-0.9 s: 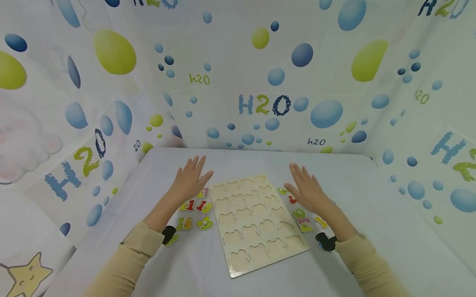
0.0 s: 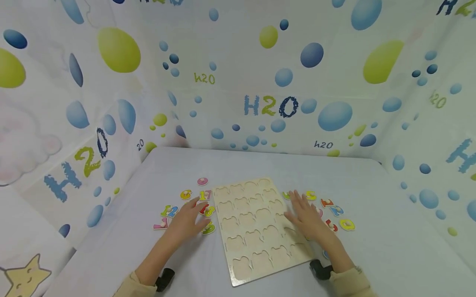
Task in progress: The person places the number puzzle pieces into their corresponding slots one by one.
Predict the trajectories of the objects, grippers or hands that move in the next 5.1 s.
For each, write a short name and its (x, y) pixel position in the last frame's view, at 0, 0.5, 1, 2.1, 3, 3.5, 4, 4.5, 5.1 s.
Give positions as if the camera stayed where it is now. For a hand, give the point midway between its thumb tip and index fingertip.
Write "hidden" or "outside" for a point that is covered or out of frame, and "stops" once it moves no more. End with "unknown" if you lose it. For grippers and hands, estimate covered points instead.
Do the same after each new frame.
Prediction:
yellow and green number 16 puzzle piece: (209, 228) (209, 228) (209, 227) (236, 242) stops
left hand: (203, 212) (203, 227) (203, 227) (229, 241) (231, 245) (204, 225) (166, 241) stops
right hand: (282, 203) (276, 217) (275, 220) unknown

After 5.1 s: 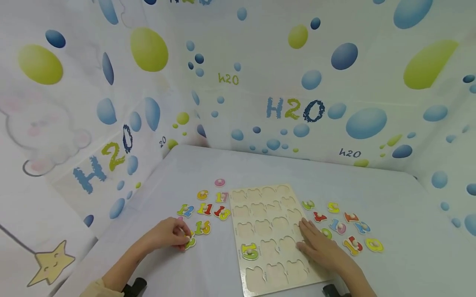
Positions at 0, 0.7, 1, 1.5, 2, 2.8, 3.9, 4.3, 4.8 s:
yellow and green number 19 puzzle piece: (189, 240) (226, 239) (242, 247) (247, 240) (260, 227) stops
left hand: (185, 239) (220, 239) (235, 246) (241, 238) (255, 225) (260, 226) (205, 215) (202, 226) (207, 227)

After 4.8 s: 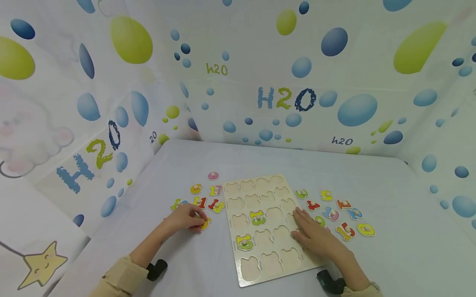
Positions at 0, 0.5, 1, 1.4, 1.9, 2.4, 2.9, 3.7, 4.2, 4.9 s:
green and orange number 18 puzzle piece: (204, 223) (206, 223) (213, 221) (224, 209) (229, 201) (234, 189) stops
left hand: (201, 222) (201, 222) (206, 218) (218, 208) (224, 200) (227, 189) (228, 189) (209, 184) (172, 209) (171, 218)

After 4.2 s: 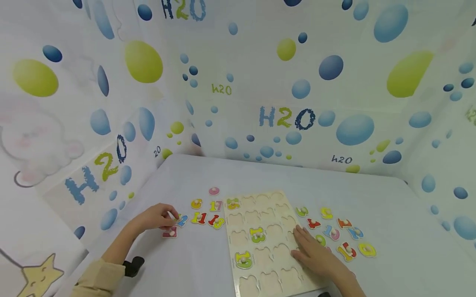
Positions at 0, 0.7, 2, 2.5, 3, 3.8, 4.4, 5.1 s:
pink number 7 puzzle piece: (170, 232) (174, 230) (232, 209) (258, 209) (271, 212) stops
left hand: (173, 222) (172, 231) (229, 209) (254, 207) (267, 213) (238, 204) (196, 216) (199, 210)

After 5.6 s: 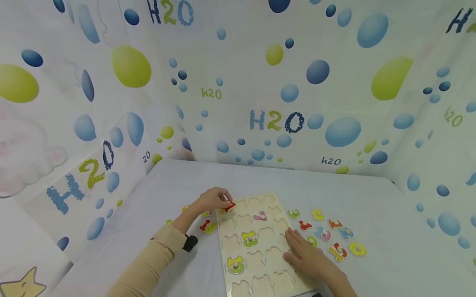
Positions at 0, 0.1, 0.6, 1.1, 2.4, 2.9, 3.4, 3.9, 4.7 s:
yellow and red number 11 puzzle piece: (228, 205) (232, 205) (241, 206) stops
red and yellow number 13 puzzle piece: (207, 227) (207, 227) (207, 227) (207, 227) (207, 227) (207, 227) (210, 226) (213, 216) (241, 214)
left hand: (225, 205) (229, 204) (236, 205) (237, 204) (220, 201) (205, 223) (206, 223) (209, 218) (236, 214)

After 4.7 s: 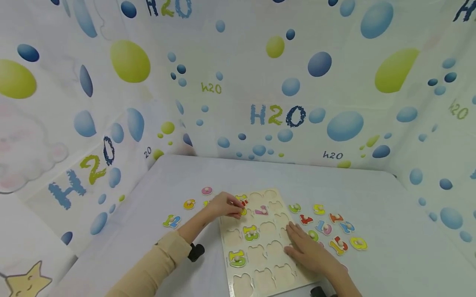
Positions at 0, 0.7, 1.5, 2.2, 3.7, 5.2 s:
red and yellow number 13 puzzle piece: (242, 210) (238, 228) (233, 237) stops
green and blue number 12 puzzle piece: (172, 221) (172, 221) (172, 221) (173, 220) (217, 218) (247, 217)
left hand: (237, 209) (234, 225) (232, 236) (171, 219) (213, 216) (244, 215)

